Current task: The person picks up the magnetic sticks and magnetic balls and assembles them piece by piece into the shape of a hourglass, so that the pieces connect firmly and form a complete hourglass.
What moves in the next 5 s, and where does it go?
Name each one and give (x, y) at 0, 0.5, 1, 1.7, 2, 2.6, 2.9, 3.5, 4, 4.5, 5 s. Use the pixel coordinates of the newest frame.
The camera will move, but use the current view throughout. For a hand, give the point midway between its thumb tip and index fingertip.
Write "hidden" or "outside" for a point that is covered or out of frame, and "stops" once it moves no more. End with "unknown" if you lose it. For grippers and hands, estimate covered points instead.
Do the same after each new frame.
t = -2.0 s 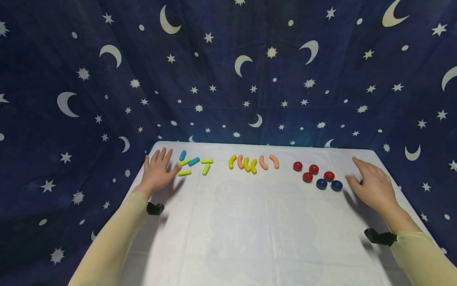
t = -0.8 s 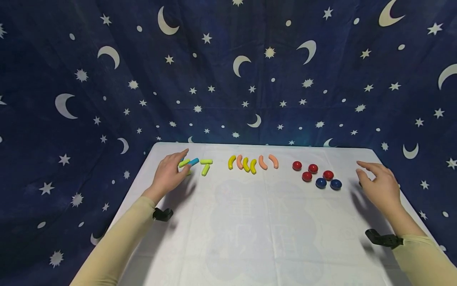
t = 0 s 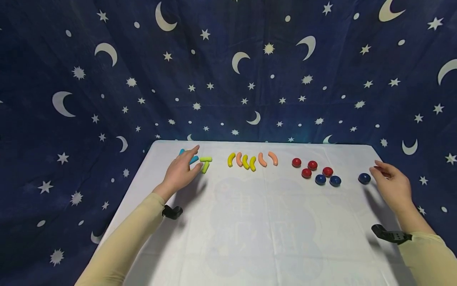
yellow curved magnetic stick: (231, 159) (231, 159) (231, 159) (231, 159) (231, 159) (230, 158) (230, 158) (230, 157) (229, 159) (228, 161) (227, 170)
left hand: (201, 155) (210, 160) (216, 161) (221, 161) (225, 160) (229, 159) (230, 160) (230, 161) (229, 163) (228, 166) (226, 174)
right hand: (378, 166) (377, 173) (375, 177) (373, 179) (373, 180) (373, 180) (373, 180) (373, 179) (373, 179) (373, 181) (373, 185)

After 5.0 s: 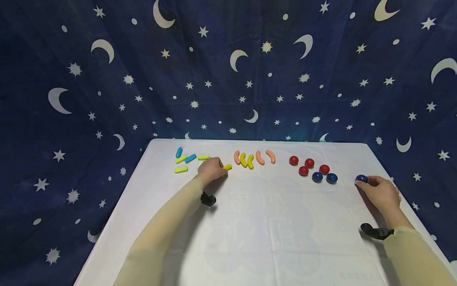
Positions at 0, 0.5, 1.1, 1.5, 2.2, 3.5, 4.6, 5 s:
yellow curved magnetic stick: (225, 168) (225, 174) (227, 177) (230, 179) (233, 180) (237, 182) stops
blue magnetic ball: (361, 180) (359, 177) (317, 169) (282, 182) (262, 182) (252, 181) (248, 180) (248, 180)
left hand: (224, 172) (224, 178) (227, 181) (230, 183) (233, 184) (237, 185) stops
right hand: (368, 182) (366, 179) (320, 171) (284, 183) (263, 183) (253, 182) stops

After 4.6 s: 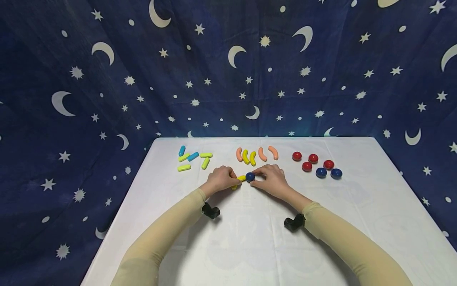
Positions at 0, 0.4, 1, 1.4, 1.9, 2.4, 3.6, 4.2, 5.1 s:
pink curved magnetic stick: (274, 152) (274, 152) (274, 152) (274, 152) (274, 152) (274, 152) (272, 152) (273, 152) (264, 172)
right hand: (252, 179) (252, 179) (249, 179) (249, 179) (267, 161) (283, 147) (278, 152) (279, 155) (267, 173)

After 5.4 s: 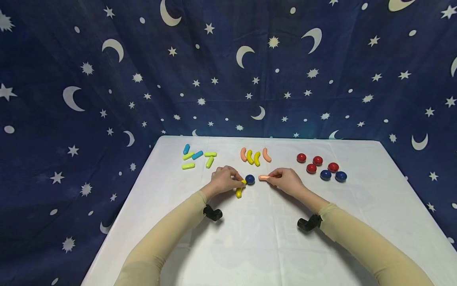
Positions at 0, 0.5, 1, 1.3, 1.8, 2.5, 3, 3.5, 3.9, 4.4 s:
yellow curved magnetic stick: (240, 189) (240, 189) (239, 189) (240, 189) (240, 190) (240, 191) (241, 194) (244, 197) (247, 201) (250, 204)
blue magnetic ball: (250, 180) (250, 179) (249, 180) (250, 180) (250, 180) (249, 180) (248, 180) (246, 184) (245, 186) (244, 189)
pink curved magnetic stick: (267, 179) (265, 179) (263, 180) (263, 181) (262, 181) (262, 181) (261, 180) (258, 178) (254, 178) (252, 178)
left hand: (244, 185) (244, 185) (244, 185) (244, 186) (243, 186) (245, 186) (249, 180) (250, 178) (252, 179) (251, 182)
right hand: (269, 180) (268, 181) (266, 181) (266, 182) (265, 182) (265, 182) (264, 181) (266, 181) (260, 178) (256, 178)

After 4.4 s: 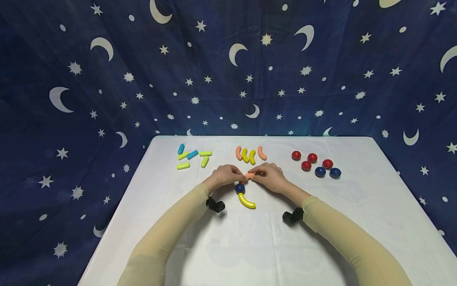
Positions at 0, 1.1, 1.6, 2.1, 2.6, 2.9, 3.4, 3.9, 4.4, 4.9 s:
blue magnetic ball: (335, 172) (335, 172) (335, 172) (335, 172) (335, 173) (335, 172) (339, 172) (322, 163) (283, 169) (269, 174)
right hand: (251, 176) (312, 154) (341, 162) (341, 172) (340, 173) (341, 173) (345, 172) (326, 164) (286, 171) (271, 175)

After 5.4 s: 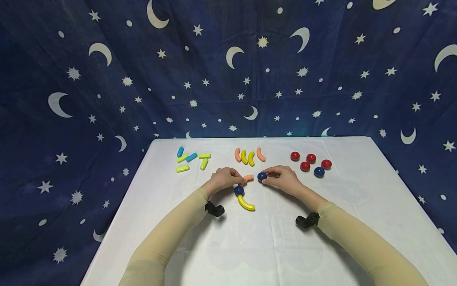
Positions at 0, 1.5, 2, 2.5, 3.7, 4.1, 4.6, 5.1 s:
blue magnetic ball: (239, 191) (239, 191) (239, 193) (239, 199) stops
pink curved magnetic stick: (246, 179) (246, 179) (245, 181) (240, 186) stops
blue magnetic ball: (262, 176) (258, 177) (256, 178) (251, 178) stops
right hand: (264, 177) (260, 178) (259, 179) (254, 179) (253, 179) (257, 176) (262, 172) (265, 164)

